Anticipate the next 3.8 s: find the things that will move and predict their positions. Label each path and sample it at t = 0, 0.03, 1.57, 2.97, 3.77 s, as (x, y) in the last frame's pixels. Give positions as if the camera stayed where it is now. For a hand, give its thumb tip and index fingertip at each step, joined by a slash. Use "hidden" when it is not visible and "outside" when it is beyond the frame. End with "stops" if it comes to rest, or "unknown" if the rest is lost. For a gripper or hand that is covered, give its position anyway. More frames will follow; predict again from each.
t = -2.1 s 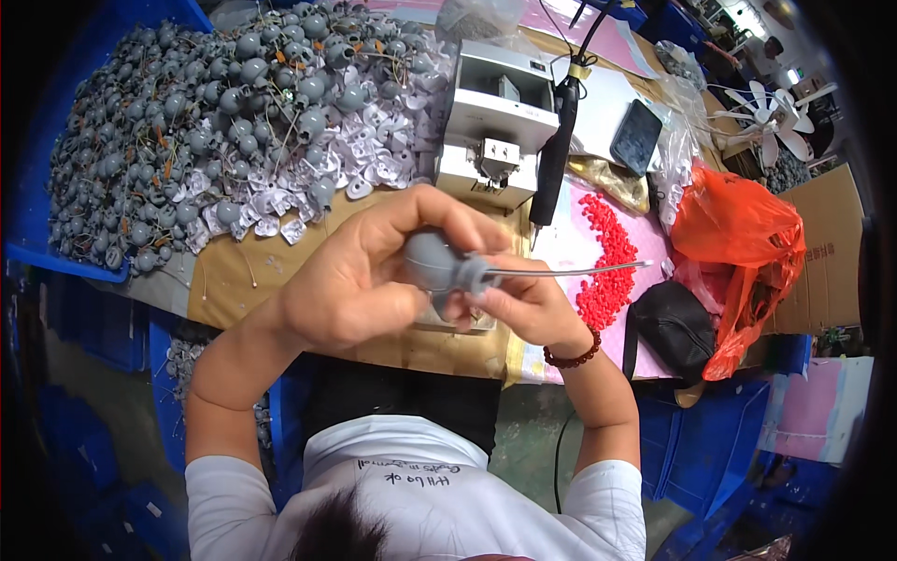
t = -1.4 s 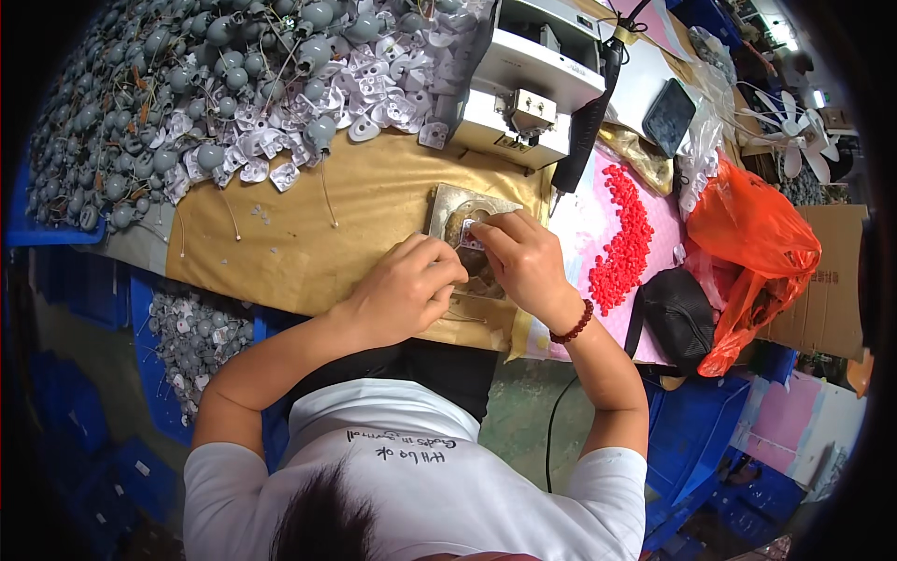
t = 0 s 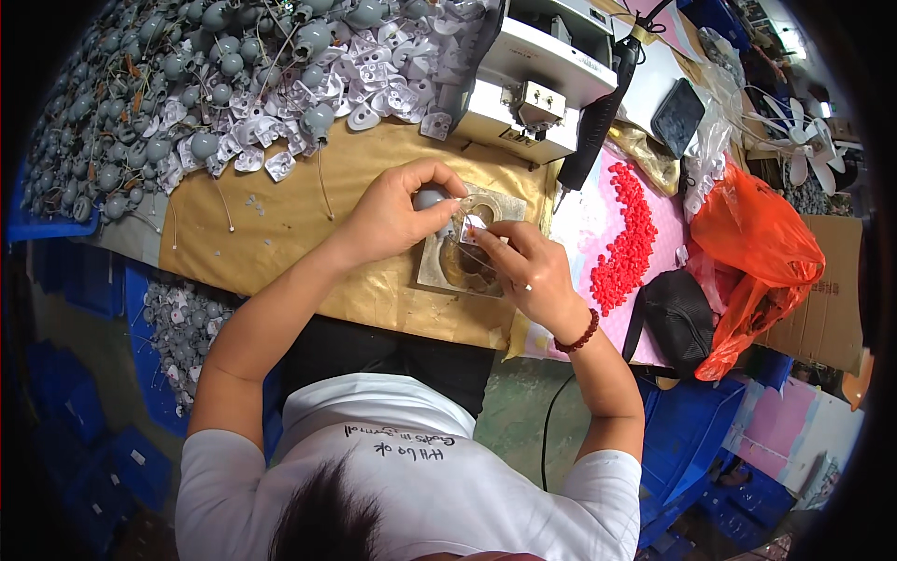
black electric screwdriver: (598, 121) (598, 121) (598, 121) (600, 118) (611, 51)
gray round toy part with cord: (428, 201) (428, 201) (545, 222) (488, 215) (485, 215)
left hand: (451, 209)/(458, 201) (448, 209)/(456, 200) (448, 254)/(473, 233) (468, 238)/(478, 214) (472, 239)/(476, 211)
right hand: (501, 259)/(480, 235) (500, 259)/(478, 233) (535, 235)/(546, 220) (582, 119)/(583, 112) (555, 56)/(579, 39)

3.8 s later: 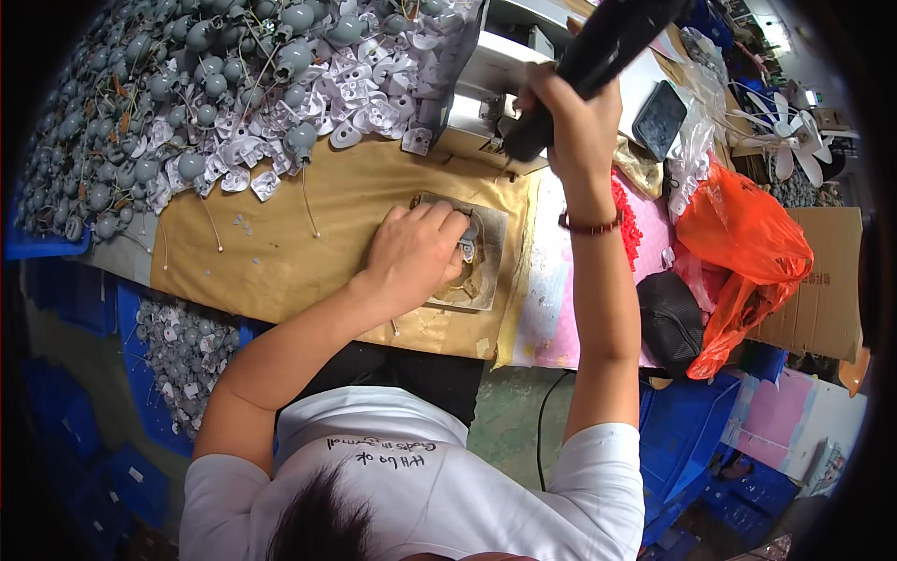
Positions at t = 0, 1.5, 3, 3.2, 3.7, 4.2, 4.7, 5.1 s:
black electric screwdriver: (589, 63) (602, 232) (579, 123) stops
small white plastic plate: hidden hidden hidden (263, 183) (374, 233) (459, 239) (452, 244) (456, 250)
left hand: (456, 253)/(460, 225) (456, 251)/(457, 234) (220, 273)/(219, 241) (256, 202)/(251, 178) (353, 250)/(360, 223) (447, 259)/(464, 223) outside outside
right hand: (533, 70)/(558, 52) (474, 236)/(540, 158) (528, 239)/(518, 239) (605, 237)/(603, 232) (584, 266)/(587, 263) (467, 260)/(469, 254) (461, 263)/(458, 251) (490, 241)/(496, 219)

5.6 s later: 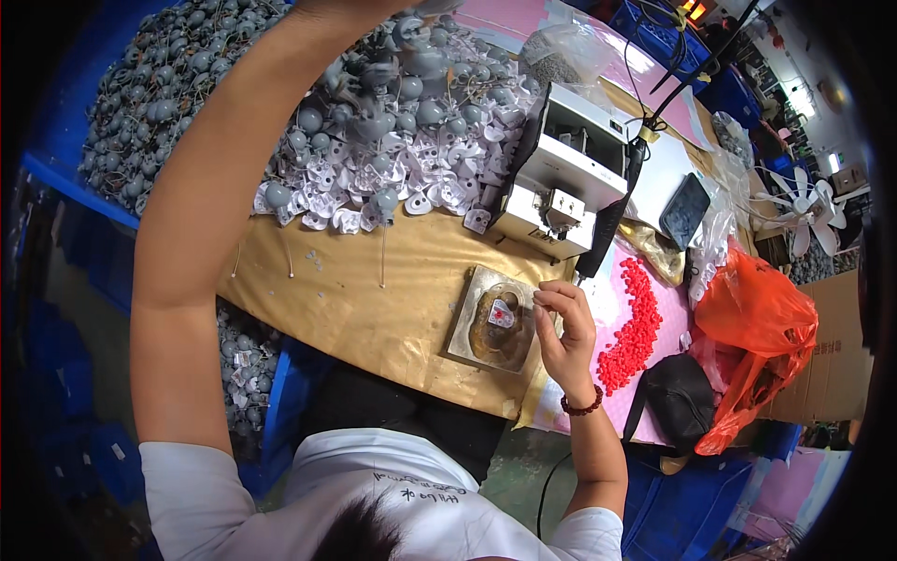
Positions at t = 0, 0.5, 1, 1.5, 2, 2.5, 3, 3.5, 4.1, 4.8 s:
gray round toy part with cord: (421, 49) (529, 203) (439, 343) (455, 349) (467, 353) (496, 326) (523, 300) (536, 302) (516, 347) (547, 325)
gray round toy part with cord: (373, 121) (505, 278) (495, 265) stops
left hand: outside (583, 102)/(604, 99) (413, 250)/(461, 245) (463, 404)/(458, 336) (477, 355)/(487, 335) (477, 341)/(504, 313) (482, 340)/(502, 317) (482, 339)/(502, 317) (483, 338)/(500, 318) (488, 335)/(498, 317)
right hand: (537, 311)/(539, 298) (534, 274)/(559, 229) (519, 366)/(507, 339) (481, 368)/(473, 352) (513, 333)/(507, 316) (525, 345)/(512, 318) (533, 320)/(531, 294) (533, 310)/(536, 291) (529, 316)/(520, 300) (541, 335)/(549, 312)

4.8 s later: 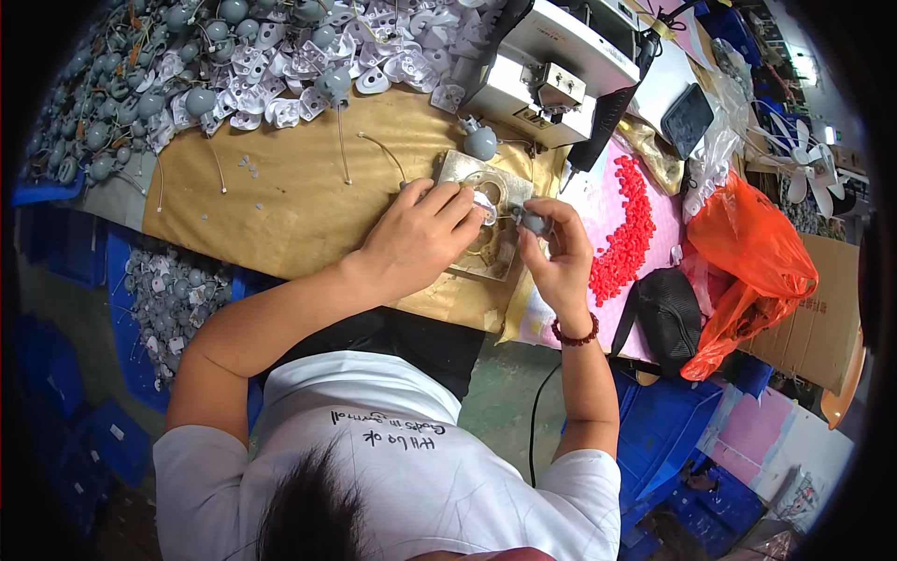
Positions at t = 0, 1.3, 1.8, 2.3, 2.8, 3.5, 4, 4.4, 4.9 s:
black electric screwdriver: (610, 107) (623, 106) (686, 59) (665, 132) (653, 182) (649, 168) (630, 121) stops
gray round toy part with cord: (533, 222) (495, 194) (494, 194) (492, 196) (493, 196) (495, 196) (496, 201) (321, 268) hidden
small white plastic plate: (485, 209) (491, 214) (490, 215) (487, 215) hidden hidden (487, 220) (300, 283) hidden
left hand: (460, 235)/(471, 213) (476, 217)/(486, 193) (476, 221)/(483, 194) (473, 219)/(480, 190) (477, 217)/(479, 196) (476, 218)/(481, 192) (474, 224)/(492, 195) (300, 290)/(317, 256) (272, 130)/(273, 104)
right hand: (524, 233)/(534, 205) (615, 103)/(629, 100) (622, 30)/(658, 11) (554, 133)/(583, 122) (526, 175)/(553, 150) (552, 160)/(617, 110) (514, 183)/(523, 158) (477, 197)/(471, 179) (529, 226)/(521, 212)

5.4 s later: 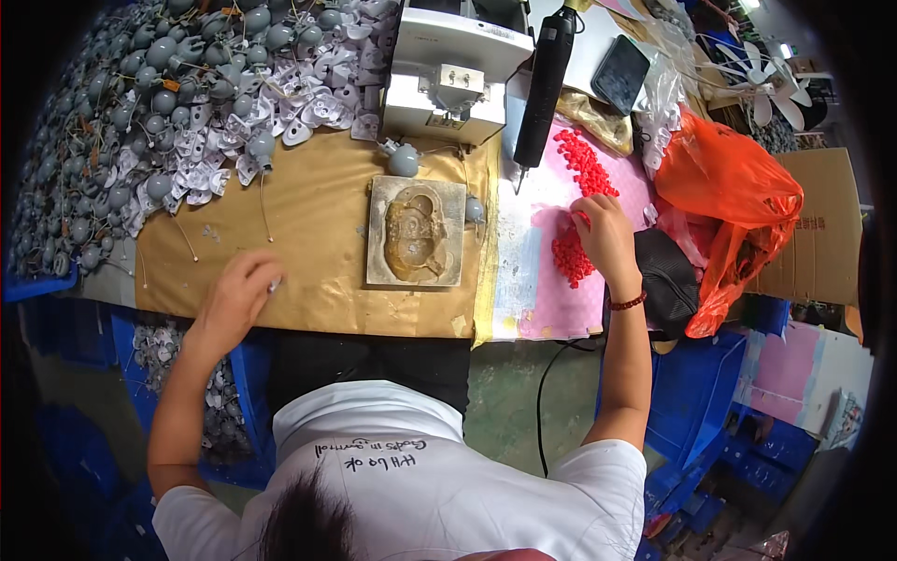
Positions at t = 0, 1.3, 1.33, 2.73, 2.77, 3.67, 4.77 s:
gray round toy part with cord: (402, 160) (407, 148) (406, 147) (375, 276) (375, 276) (477, 236) (432, 207)
small white plastic plate: (272, 283) (411, 220) (411, 219) (412, 218) (412, 218) (420, 221) (424, 229)
left hand: (262, 286)/(271, 272) (379, 170)/(424, 158) (380, 169)/(425, 159) (386, 291)/(378, 264) (387, 291)/(381, 264) (398, 259)/(418, 222) (411, 237)/(421, 205)
right hand: (577, 215)/(575, 211) (425, 240)/(420, 225) (425, 240)/(420, 224) (430, 236)/(417, 221) (432, 237)/(417, 220) (477, 244)/(476, 219) (426, 219)/(442, 186)

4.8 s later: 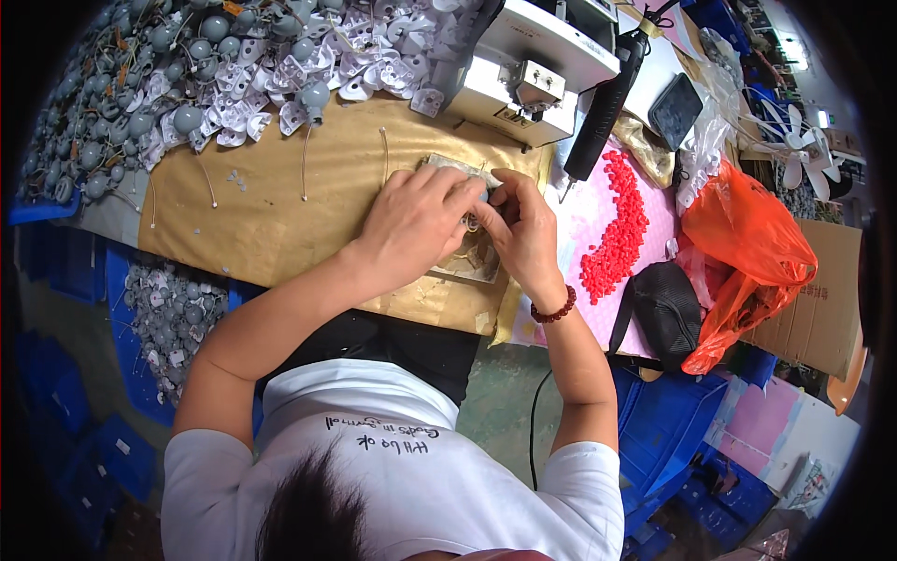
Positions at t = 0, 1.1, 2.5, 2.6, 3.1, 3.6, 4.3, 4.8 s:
black electric screwdriver: (603, 112) (623, 21) (611, 190) (619, 165) (596, 116) stops
gray round toy part with cord: (481, 201) (477, 197) (469, 198) (472, 197) (481, 207) (334, 295) hidden hidden
small white plastic plate: hidden hidden hidden hidden hidden hidden (257, 122) (319, 211)
left hand: (455, 227)/(473, 196) (463, 224)/(468, 196) (461, 219)/(463, 198) (463, 221)/(466, 196) (460, 226)/(470, 199) (313, 310)/(333, 283) (252, 137)/(251, 121) (329, 226)/(324, 196)
right hand: (471, 210)/(494, 181) (559, 20)/(587, 9) (481, 189)/(556, 118) (495, 180)/(566, 108) (527, 190)/(543, 160) (453, 238)/(444, 214) (614, 217)/(618, 207) (614, 226)/(612, 218)

